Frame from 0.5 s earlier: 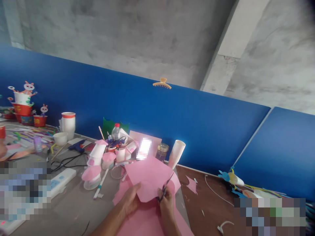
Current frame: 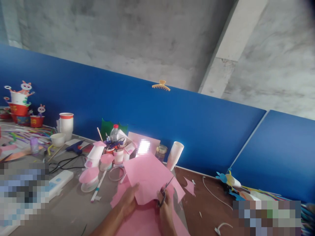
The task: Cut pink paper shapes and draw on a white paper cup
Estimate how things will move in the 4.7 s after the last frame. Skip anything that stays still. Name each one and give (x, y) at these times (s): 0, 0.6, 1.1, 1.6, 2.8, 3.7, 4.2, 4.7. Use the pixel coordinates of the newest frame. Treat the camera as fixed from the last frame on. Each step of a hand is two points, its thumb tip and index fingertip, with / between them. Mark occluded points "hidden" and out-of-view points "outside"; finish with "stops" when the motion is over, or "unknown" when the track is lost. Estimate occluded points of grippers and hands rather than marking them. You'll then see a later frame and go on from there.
pink paper sheet: (150, 178) (142, 165) (134, 161) (141, 166) stops
black-handled scissors: (160, 192) (156, 196) (147, 203) hidden (149, 196) stops
left hand: (142, 182)/(146, 183) (134, 173)/(136, 168) (130, 170)/(131, 164) (138, 175)/(142, 169) (138, 175)/(143, 170) (137, 174)/(142, 170) (137, 174)/(144, 174) (137, 174)/(143, 176)

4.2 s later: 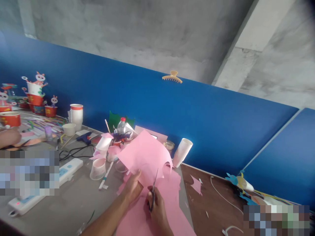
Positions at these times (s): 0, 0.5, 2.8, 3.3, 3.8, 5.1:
right hand: (150, 189)/(147, 189) (149, 190)/(146, 189) (142, 199)/(145, 194) (144, 196)/(144, 196) (143, 202)/(144, 197) (143, 203)/(144, 198)

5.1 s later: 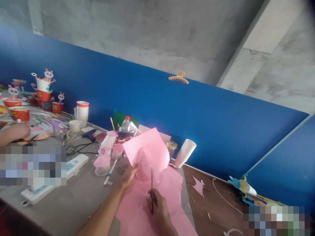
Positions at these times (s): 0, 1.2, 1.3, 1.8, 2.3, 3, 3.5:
pink paper sheet: (148, 153) (148, 154) (148, 154) (148, 154) (152, 159) (158, 167) (157, 168)
right hand: (146, 200)/(147, 196) (147, 200)/(148, 199) (147, 200)/(148, 198) (146, 197)/(148, 197) (151, 195)/(149, 196) stops

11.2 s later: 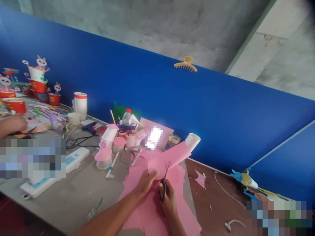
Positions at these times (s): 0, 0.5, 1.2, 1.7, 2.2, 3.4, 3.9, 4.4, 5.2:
left hand: (160, 170)/(156, 178) (160, 170)/(153, 178) (161, 170)/(152, 177) (157, 168)/(151, 176) (157, 168)/(149, 174) (154, 166)/(146, 172) unknown

